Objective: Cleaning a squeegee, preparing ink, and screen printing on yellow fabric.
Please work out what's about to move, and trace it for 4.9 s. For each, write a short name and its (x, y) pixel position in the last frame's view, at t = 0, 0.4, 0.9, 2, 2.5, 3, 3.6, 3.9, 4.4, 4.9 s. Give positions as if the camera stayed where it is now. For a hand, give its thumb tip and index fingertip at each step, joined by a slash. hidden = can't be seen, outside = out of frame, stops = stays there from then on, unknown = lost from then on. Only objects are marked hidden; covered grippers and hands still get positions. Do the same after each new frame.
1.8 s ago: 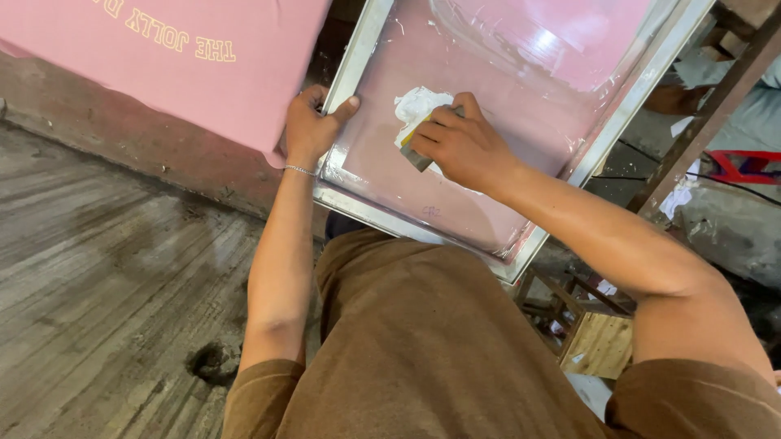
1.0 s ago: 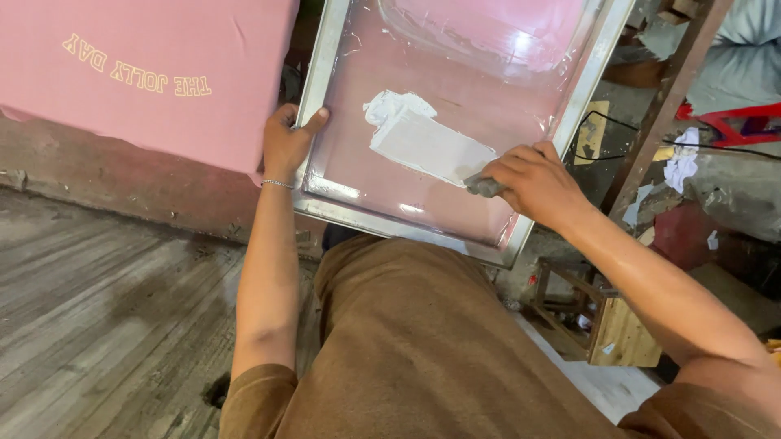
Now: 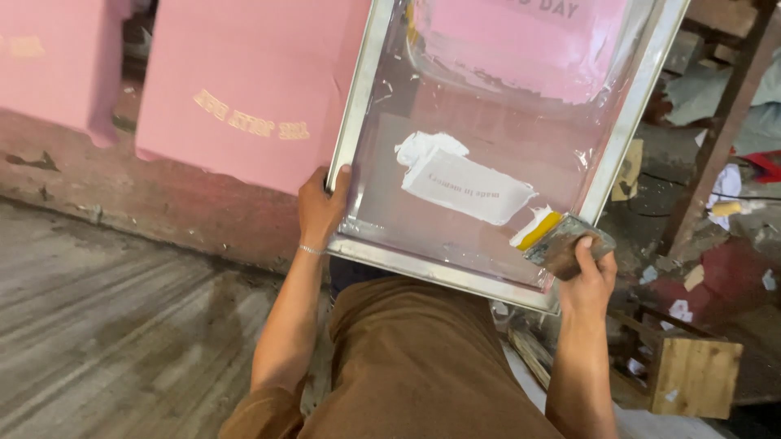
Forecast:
aluminium screen printing frame: (491, 132) (484, 120) (460, 132) (445, 117) (456, 139) (463, 140) stops
small squeegee with yellow blade: (564, 241) (554, 233) (536, 236) (528, 219) (533, 222) (419, 162) (412, 168) (482, 194) (459, 184) (409, 163)
left hand: (347, 163)/(340, 179) (348, 163)/(327, 173) (330, 161)/(319, 182) (328, 144)/(316, 162) (354, 134)/(340, 142) (346, 138)/(334, 150) (349, 134)/(335, 149) stops
right hand: (581, 232)/(583, 229) (566, 224)/(568, 223) (546, 218)/(553, 217) (537, 208)/(563, 197) (542, 210)/(556, 201) (427, 166)/(415, 161) (429, 163)/(411, 175) (487, 198)/(469, 199) (474, 183)/(452, 191) (426, 155)/(411, 168)

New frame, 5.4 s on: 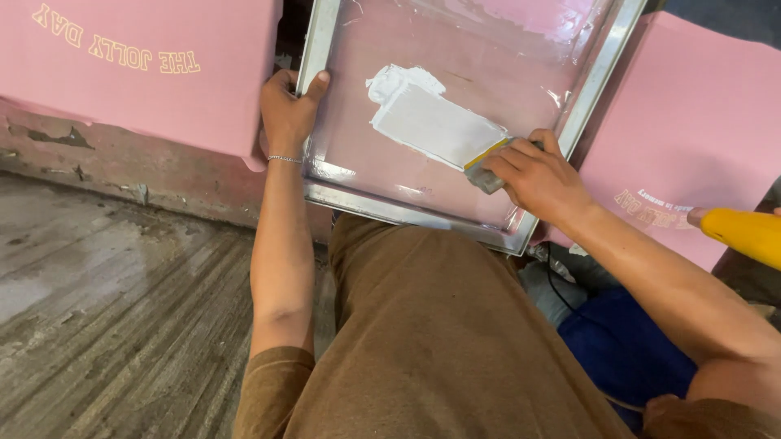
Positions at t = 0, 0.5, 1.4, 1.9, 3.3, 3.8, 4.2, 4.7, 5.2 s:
aluminium screen printing frame: (454, 104) (505, 111) (317, 42) (322, 33) (322, 65) (320, 64) (316, 50) (323, 65) (316, 63)
small squeegee with yellow blade: (495, 165) (581, 192) (408, 153) (408, 152) (361, 140) (289, 110) (286, 101) (334, 128) (404, 150)
left hand: (326, 75)/(309, 94) (380, 105)/(362, 122) (164, 72)/(164, 100) (185, 73)/(173, 93) (189, 59)/(178, 76) (186, 59)/(171, 80) (181, 56)/(172, 78) (186, 55)/(172, 76) (177, 60)/(171, 82)
right hand: (513, 169)/(488, 167) (591, 180)/(596, 171) (416, 140)/(422, 135) (417, 141)/(425, 135) (369, 141)/(346, 142) (299, 103)/(289, 118) (292, 95)/(284, 109) (351, 126)/(328, 136) (402, 142)/(416, 127)

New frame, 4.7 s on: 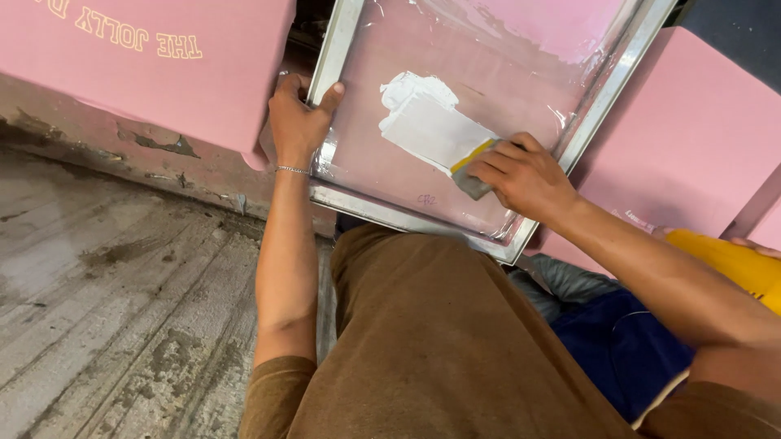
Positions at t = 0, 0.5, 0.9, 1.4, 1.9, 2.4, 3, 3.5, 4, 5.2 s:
aluminium screen printing frame: (473, 105) (468, 103) (479, 90) (485, 76) (481, 73) (479, 91) (475, 104) (475, 99) (467, 104) (467, 99)
small squeegee with yellow blade: (481, 167) (530, 187) (544, 188) (547, 177) (543, 175) (444, 132) (411, 132) (444, 139) (499, 175) (528, 194)
left hand: (342, 84)/(312, 99) (337, 90)/(311, 105) (327, 91)/(313, 108) (326, 97)/(301, 104) (337, 95)/(304, 101) (333, 95)/(313, 98) (336, 90)/(314, 99) (335, 88)/(316, 93) (334, 86)/(316, 93) (321, 95)/(303, 115)
right hand: (499, 166)/(474, 174) (532, 181)/(544, 167) (554, 180)/(565, 173) (552, 168)/(564, 161) (551, 168)/(560, 163) (445, 142)/(447, 125) (420, 128)/(402, 138) (446, 149)/(441, 141) (498, 179)/(492, 173) (531, 186)/(540, 174)

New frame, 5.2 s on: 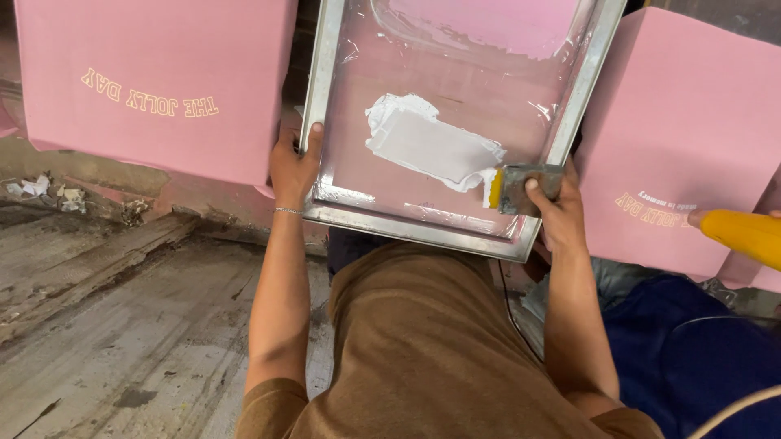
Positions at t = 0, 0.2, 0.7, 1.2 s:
aluminium screen printing frame: (449, 110) (452, 108) (468, 79) (442, 84)
small squeegee with yellow blade: (526, 189) (533, 182) (545, 187) (520, 178)
right hand: (527, 181)/(535, 168) (539, 174)/(546, 167) (550, 178)/(560, 174) (529, 172)/(531, 167)

